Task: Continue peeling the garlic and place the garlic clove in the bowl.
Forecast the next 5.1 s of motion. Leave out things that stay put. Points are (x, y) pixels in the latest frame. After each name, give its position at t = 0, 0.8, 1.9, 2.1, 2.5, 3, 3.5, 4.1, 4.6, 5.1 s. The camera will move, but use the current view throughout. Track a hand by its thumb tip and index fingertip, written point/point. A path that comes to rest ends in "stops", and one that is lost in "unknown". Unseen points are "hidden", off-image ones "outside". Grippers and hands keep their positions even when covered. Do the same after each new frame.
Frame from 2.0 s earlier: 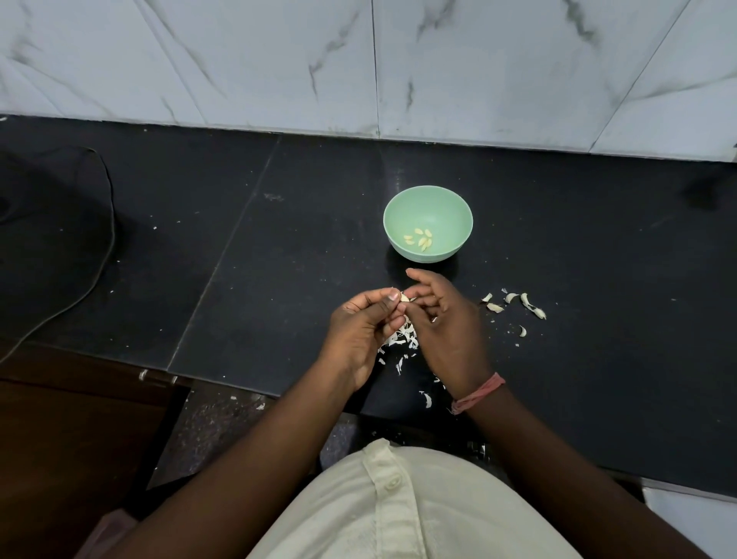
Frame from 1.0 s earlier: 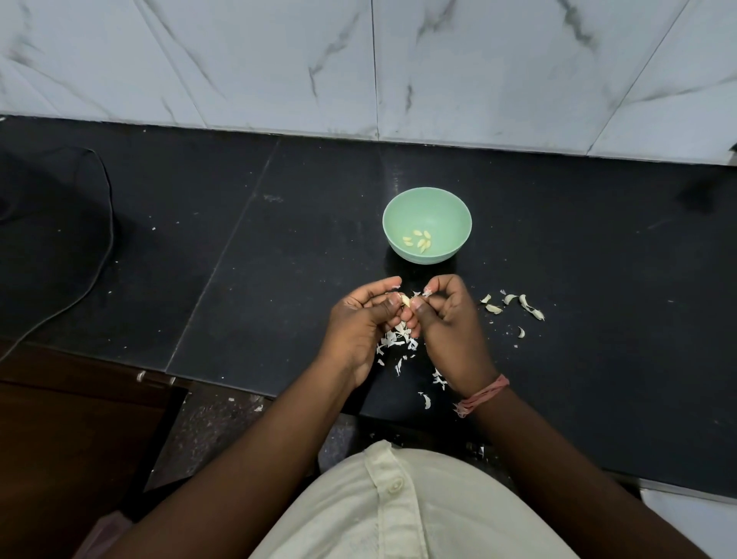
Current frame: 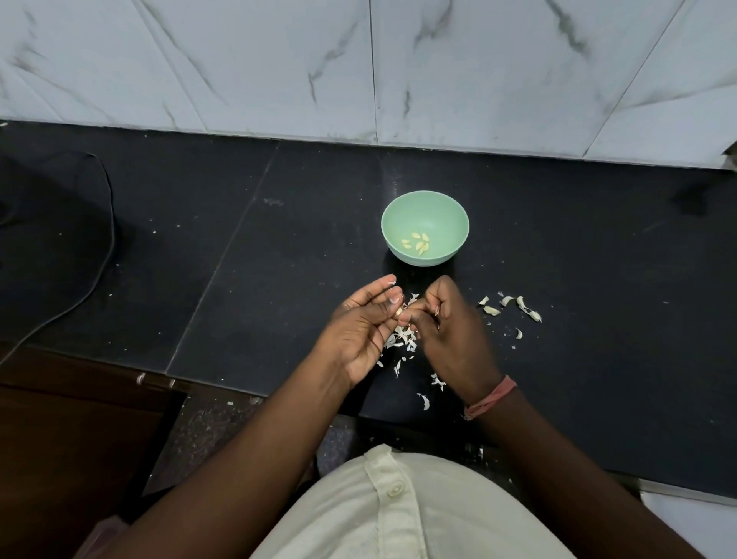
small pale garlic clove: (400, 310) (394, 304) (395, 298) (393, 297) (404, 280) (429, 268) (442, 239) hidden hidden hidden
left hand: (400, 304)/(398, 281) (390, 297)/(380, 272) (387, 297)/(381, 269) (385, 296)/(379, 269) (399, 280)/(390, 258) (423, 271)/(410, 255) (383, 276)/(394, 266) (400, 279)/(422, 285) (422, 314)/(428, 300) (449, 317)/(463, 305)
right hand: (413, 310)/(432, 312) (416, 300)/(424, 324) (420, 306)/(400, 306) (431, 329)/(414, 318) (413, 286)/(420, 281) (439, 247)/(433, 253) (444, 231)/(438, 232) (404, 304)/(395, 273) (519, 306)/(514, 304) (537, 320)/(526, 320)

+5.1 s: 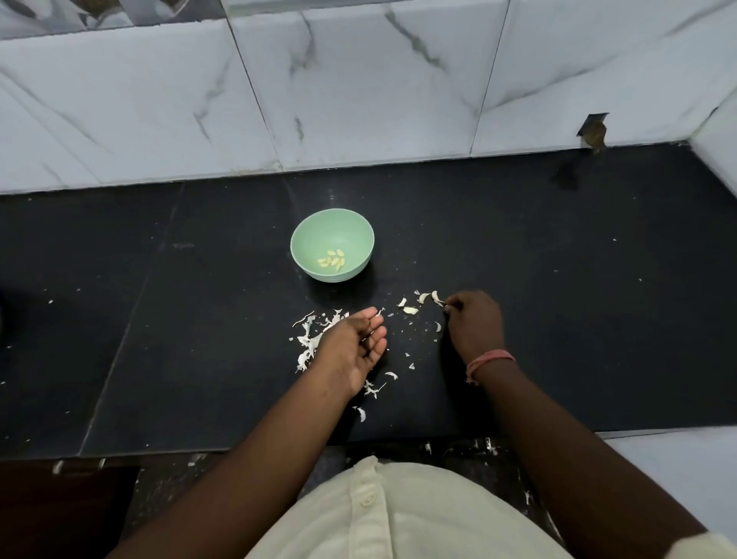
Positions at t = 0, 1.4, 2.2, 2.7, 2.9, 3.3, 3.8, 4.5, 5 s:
plump white garlic clove: (411, 310) (377, 330) (370, 331) (367, 329) (370, 331) (374, 331) (366, 331) (358, 317) (347, 313)
left hand: (367, 326)/(378, 312) (375, 334)/(380, 329) (362, 335)/(364, 322) (357, 341)/(364, 326) (363, 337)/(367, 329) (364, 332)/(370, 330) (358, 333)/(365, 333) (349, 320)/(353, 337) (338, 318)/(349, 321)
right hand: (451, 311)/(443, 312) (384, 331)/(382, 328) (382, 336)/(377, 346) (378, 336)/(378, 343) (387, 334)/(373, 337) (381, 329)/(379, 317) (371, 331)/(366, 330) (362, 321)/(358, 316) (364, 316)/(359, 312)

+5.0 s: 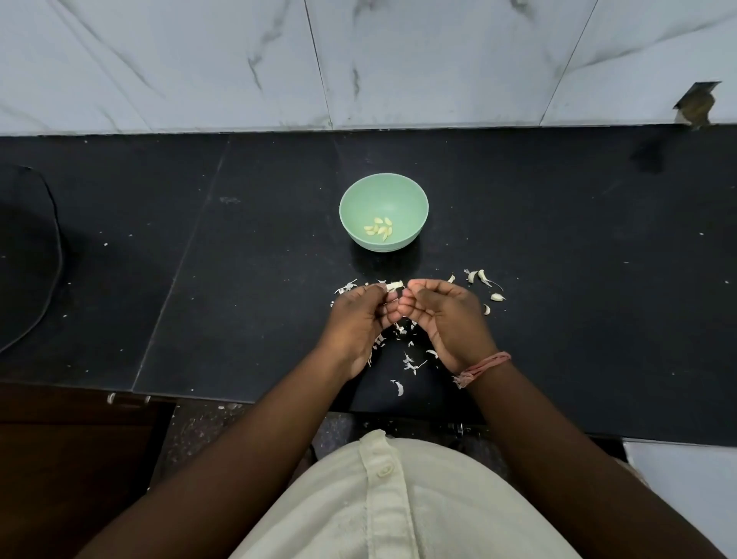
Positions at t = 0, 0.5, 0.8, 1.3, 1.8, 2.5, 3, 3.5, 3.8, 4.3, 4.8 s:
left hand: (386, 289)/(397, 294) (393, 293)/(404, 300) (385, 294)/(386, 285) (389, 306)/(399, 301) (394, 295)/(401, 294) (402, 299)/(408, 289) (395, 296)/(396, 281) (391, 301)/(387, 293) (386, 307)/(388, 295) (399, 293)/(403, 284) (397, 303)/(399, 286)
right hand: (414, 290)/(409, 286) (409, 296)/(403, 290) (413, 294)/(408, 285) (406, 302)/(399, 299) (411, 294)/(404, 302) (417, 284)/(415, 293) (418, 290)/(410, 284) (404, 295)/(396, 299) (402, 301)/(396, 303) (417, 286)/(409, 291) (409, 293)/(406, 296)

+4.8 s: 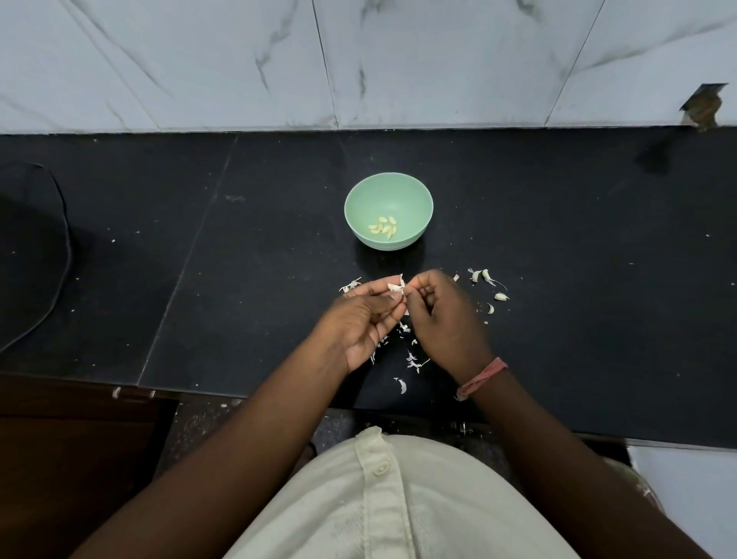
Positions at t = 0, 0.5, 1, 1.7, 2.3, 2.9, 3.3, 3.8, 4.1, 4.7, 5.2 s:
plump white garlic clove: (396, 288) (386, 297) (384, 291) (388, 293) (389, 283) (385, 283) (380, 284) (385, 285) (388, 285) (390, 287) (382, 284)
left hand: (401, 301)/(403, 284) (388, 302)/(393, 283) (380, 293)/(379, 280) (384, 295)/(367, 269) (382, 283)/(365, 269) (383, 293)/(371, 265) (379, 289)/(370, 267) (382, 291)/(372, 272) (385, 289)/(369, 274) (385, 290)/(374, 273) (375, 286)/(373, 274)
right hand: (413, 291)/(410, 294) (415, 294)/(414, 304) (413, 296)/(409, 283) (400, 292)/(407, 273) (393, 291)/(405, 263) (393, 284)/(410, 267) (393, 285)/(400, 260) (400, 291)/(398, 267) (403, 289)/(401, 271) (398, 294)/(395, 279) (412, 274)/(405, 284)

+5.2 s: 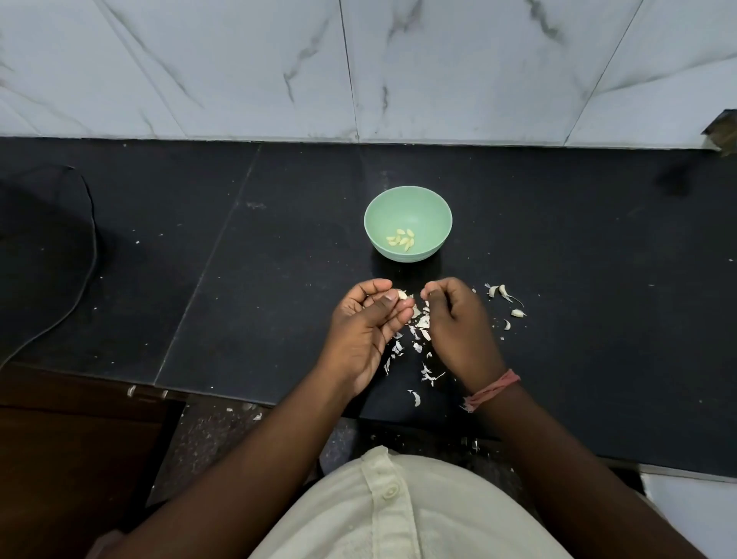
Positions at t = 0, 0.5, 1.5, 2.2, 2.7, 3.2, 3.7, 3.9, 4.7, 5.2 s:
plump white garlic clove: (402, 295) (399, 290) (404, 296) (402, 293) (403, 285) (404, 286) (403, 277) (403, 275) (399, 277) (415, 232)
left hand: (394, 297)/(392, 285) (392, 290)/(384, 281) (401, 299)/(388, 281) (395, 292)/(375, 273) (395, 284)/(383, 267) (398, 285)/(381, 263) (401, 281)/(378, 252) (398, 277)/(379, 250) (390, 287)/(383, 265) (364, 293)/(374, 272)
right hand: (432, 286)/(424, 296) (425, 314)/(413, 303) (416, 300)/(410, 296) (408, 298)/(405, 294) (411, 294)/(409, 288) (405, 291)/(407, 284) (412, 282)/(407, 276) (415, 278)/(408, 274) (406, 278)/(402, 277) (424, 230)/(417, 230)

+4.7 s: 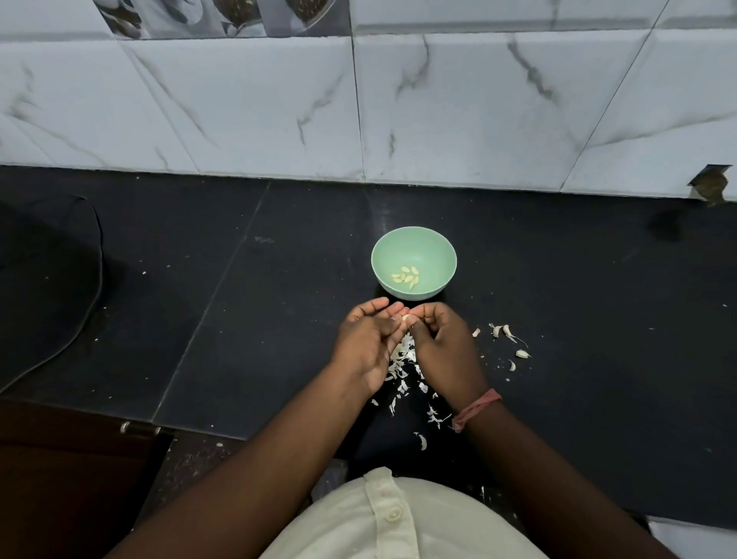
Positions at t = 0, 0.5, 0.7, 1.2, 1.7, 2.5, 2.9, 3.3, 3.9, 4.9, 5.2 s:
plump white garlic clove: (407, 317) (421, 273) hidden hidden hidden hidden hidden hidden hidden hidden hidden
curved white garlic clove: (496, 331) (496, 331) (496, 331) (496, 331) (496, 331) (482, 335) (438, 374) (441, 372) (431, 360) (444, 357) (444, 358)
left hand: (397, 326)/(391, 304) (372, 331)/(381, 310) (365, 323)/(383, 316) (397, 313)/(419, 327) (424, 323)/(440, 327) (456, 359)/(463, 351) (434, 376)/(437, 371) (437, 368)/(437, 368) (422, 362)/(430, 359) (435, 354)/(445, 352) (429, 361)/(443, 353)
right hand: (413, 318)/(410, 318) (431, 271)/(423, 270) (422, 295)/(405, 283) (398, 340)/(396, 316) (517, 340)/(509, 335) (491, 340)/(488, 346) (441, 379)/(443, 372) (446, 377)/(439, 374) (458, 367)/(448, 366) (460, 355)/(455, 359) (464, 361)/(454, 365)

